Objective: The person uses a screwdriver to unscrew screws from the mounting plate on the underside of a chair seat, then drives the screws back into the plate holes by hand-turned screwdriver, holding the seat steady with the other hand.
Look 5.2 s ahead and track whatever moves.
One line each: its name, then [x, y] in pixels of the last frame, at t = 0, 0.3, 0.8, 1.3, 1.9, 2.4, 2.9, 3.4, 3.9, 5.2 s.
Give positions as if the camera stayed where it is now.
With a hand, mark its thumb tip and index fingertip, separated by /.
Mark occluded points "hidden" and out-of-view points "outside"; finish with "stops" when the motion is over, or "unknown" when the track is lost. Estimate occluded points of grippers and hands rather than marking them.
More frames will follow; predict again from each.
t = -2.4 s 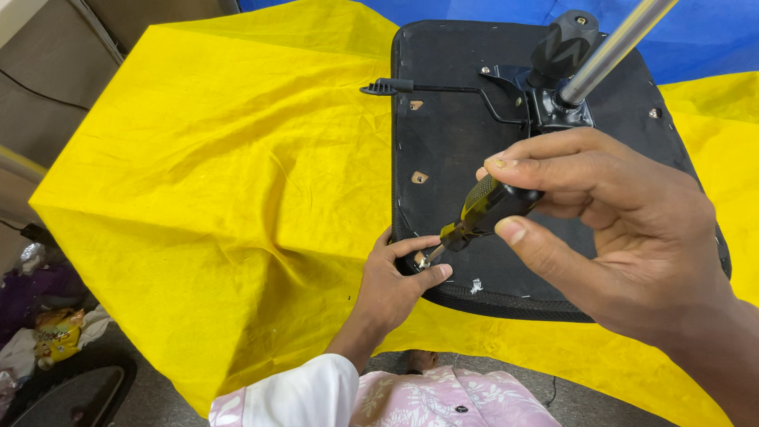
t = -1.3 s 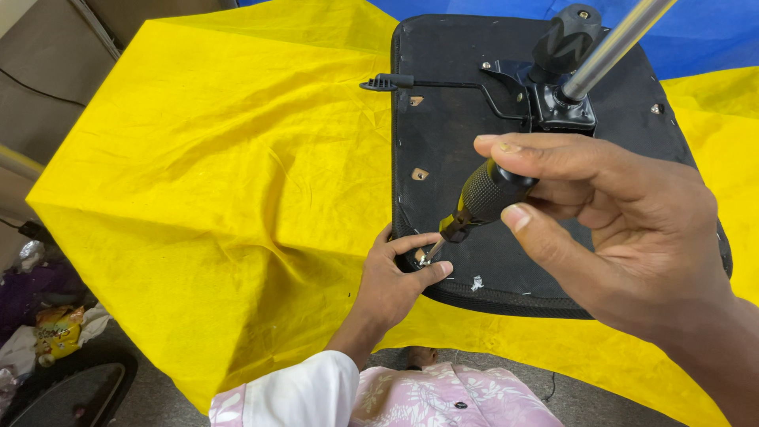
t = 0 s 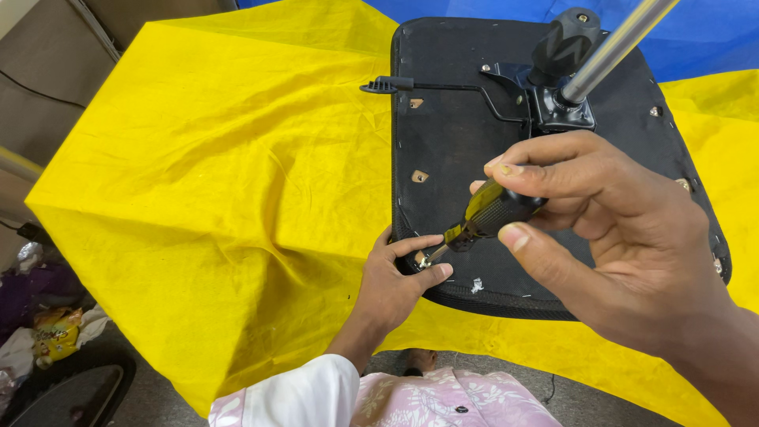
right hand: [518, 234]/[507, 177] [519, 233]/[497, 181] [510, 252]/[492, 190] [508, 236]/[508, 167] [523, 239]/[522, 188] [519, 246]/[503, 198] [523, 245]/[515, 200] [511, 248]/[502, 193] [507, 245]/[495, 188] [496, 245]/[514, 192]

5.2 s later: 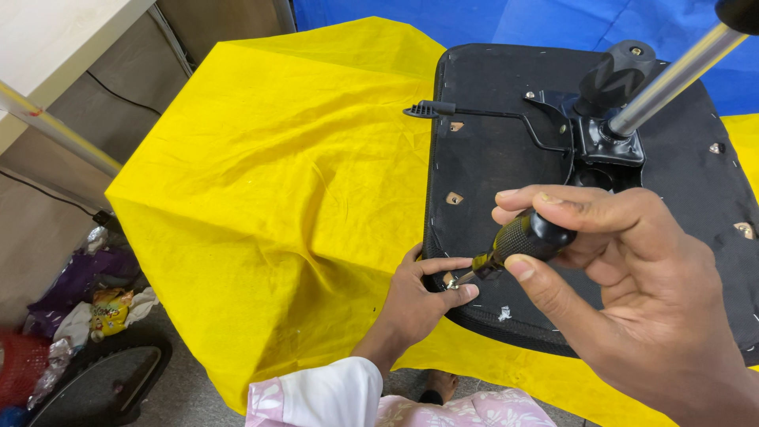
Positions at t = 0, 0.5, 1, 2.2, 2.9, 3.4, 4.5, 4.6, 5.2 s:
right hand: [525, 269]/[546, 219] [545, 276]/[547, 218] [539, 278]/[538, 224] [538, 281]/[551, 229] [537, 277]/[557, 230] [523, 273]/[537, 224] [531, 273]/[545, 227] [529, 276]/[549, 229] [546, 271]/[548, 216]

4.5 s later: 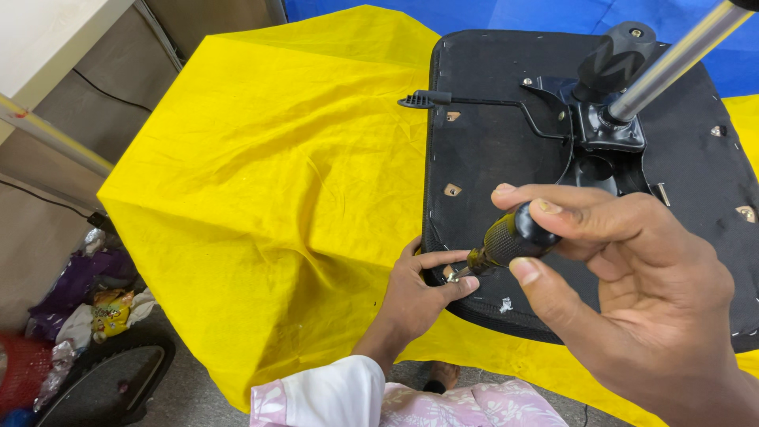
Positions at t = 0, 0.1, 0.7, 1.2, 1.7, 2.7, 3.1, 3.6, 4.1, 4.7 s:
black-handled screwdriver: [504, 241] [505, 241] [515, 236] [514, 242] [506, 247] [507, 237] [511, 234] [510, 237] [512, 237] [520, 239]
right hand: [530, 269]/[544, 221] [527, 271]/[548, 223] [545, 265]/[547, 209] [544, 271]/[543, 221] [542, 277]/[536, 234] [526, 268]/[531, 219] [536, 264]/[539, 213] [533, 271]/[534, 219] [540, 267]/[538, 213] [540, 271]/[550, 219]

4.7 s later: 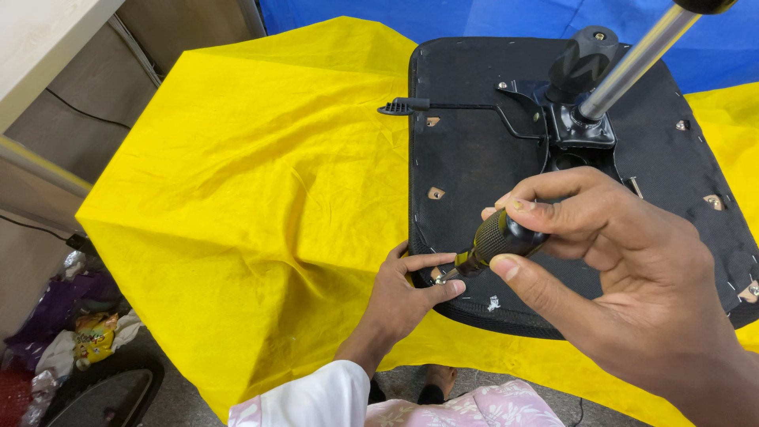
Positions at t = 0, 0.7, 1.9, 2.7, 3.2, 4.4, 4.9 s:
right hand: [512, 270]/[517, 220] [513, 272]/[507, 216] [517, 258]/[518, 201] [500, 267]/[515, 224] stops

